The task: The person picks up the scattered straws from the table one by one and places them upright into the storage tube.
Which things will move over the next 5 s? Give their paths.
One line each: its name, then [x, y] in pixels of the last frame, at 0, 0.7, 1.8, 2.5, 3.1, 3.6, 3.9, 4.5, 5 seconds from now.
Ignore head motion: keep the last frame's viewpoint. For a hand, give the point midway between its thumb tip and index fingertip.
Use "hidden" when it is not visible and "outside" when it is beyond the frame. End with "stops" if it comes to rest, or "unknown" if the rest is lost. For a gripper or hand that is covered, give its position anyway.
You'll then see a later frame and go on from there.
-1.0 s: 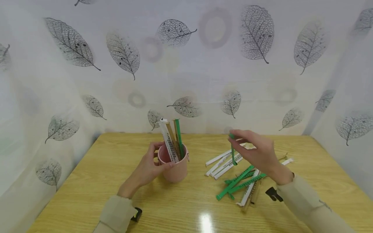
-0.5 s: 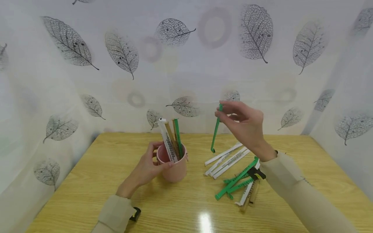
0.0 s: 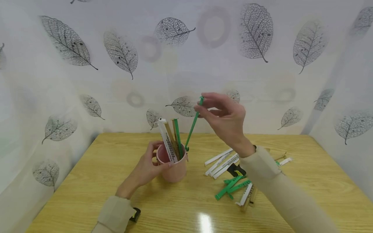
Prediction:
green wrapped straw: [194, 123] [184, 139] [178, 139] [178, 139] [178, 139] [178, 139] [178, 139] [178, 139] hidden
green wrapped straw: [234, 182] [234, 182] [234, 182] [236, 181] [235, 178] [226, 161] [219, 148] [200, 130] [185, 129]
right hand: [198, 103] [181, 122] [195, 147] [219, 197] [215, 191] [209, 161] [210, 137] [202, 111] [186, 110]

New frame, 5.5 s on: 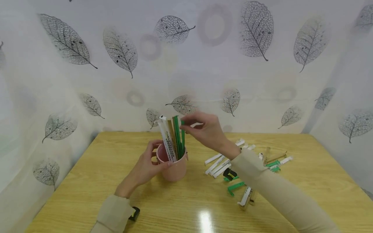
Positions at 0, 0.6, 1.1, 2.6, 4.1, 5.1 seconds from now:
green wrapped straw: [239, 185] [239, 185] [239, 185] [248, 181] [216, 129] [185, 137]
right hand: [181, 125] [181, 128] [205, 154] [231, 191] [217, 112] [186, 122]

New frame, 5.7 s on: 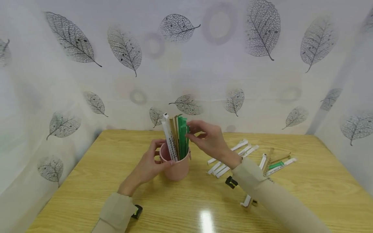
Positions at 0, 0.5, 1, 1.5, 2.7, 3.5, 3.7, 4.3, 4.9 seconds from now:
white wrapped straw: [248, 198] [248, 198] [248, 198] [255, 181] [242, 176] [237, 156] [234, 149] [233, 137] [206, 125]
brown wrapped straw: [259, 184] [259, 184] [259, 184] [259, 184] [257, 174] [248, 186] stops
right hand: [187, 131] [189, 132] [220, 173] [245, 202] [233, 195] [236, 159] [236, 152] [232, 127] [208, 111]

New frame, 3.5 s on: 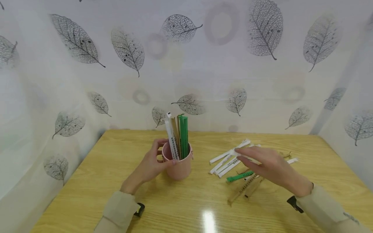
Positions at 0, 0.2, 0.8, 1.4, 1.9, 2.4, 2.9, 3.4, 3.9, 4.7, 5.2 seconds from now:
white wrapped straw: [239, 155] [236, 149] [234, 137] [208, 125] [193, 126] [189, 143] [189, 141] [173, 140] stops
brown wrapped straw: [248, 183] [248, 183] [248, 183] [248, 183] [248, 183] [248, 183] [248, 183] [248, 183] [250, 183] [246, 180] [235, 179]
right hand: [237, 158] [238, 152] [234, 126] [210, 110] [197, 109] [188, 133] [190, 133] [212, 167] [234, 195] [234, 198] [220, 183]

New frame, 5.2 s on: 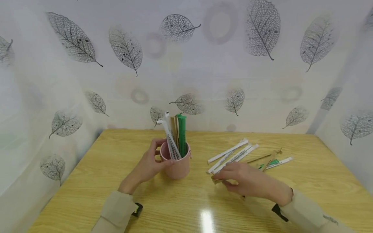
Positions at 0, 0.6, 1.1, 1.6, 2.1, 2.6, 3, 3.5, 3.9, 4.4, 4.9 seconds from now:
brown wrapped straw: [233, 178] [226, 157] [225, 140] [207, 124] [192, 119] [187, 129] [187, 137] [187, 140] [185, 146] stops
green wrapped straw: [234, 177] [234, 177] [234, 177] [234, 177] [234, 177] [234, 177] [234, 177] [234, 177] [234, 177] [248, 170] [248, 167]
right hand: [218, 182] [216, 152] [220, 127] [208, 106] [195, 101] [188, 113] [187, 127] [187, 130] [203, 140] [230, 177] [231, 178]

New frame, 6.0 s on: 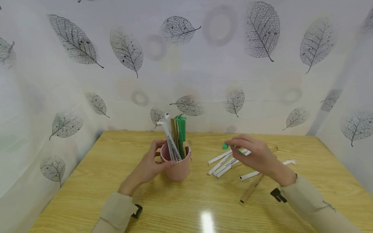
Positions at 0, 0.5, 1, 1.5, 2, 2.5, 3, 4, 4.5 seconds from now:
green wrapped straw: [235, 150] [229, 147] [208, 135] [194, 127] [188, 130] [186, 137] [186, 142] [187, 139] [187, 139]
brown wrapped straw: [263, 158] [263, 158] [263, 158] [263, 158] [263, 158] [263, 158] [263, 158] [255, 158] [257, 161]
right hand: [229, 148] [229, 131] [222, 113] [205, 109] [190, 111] [187, 121] [186, 129] [236, 165] [238, 172]

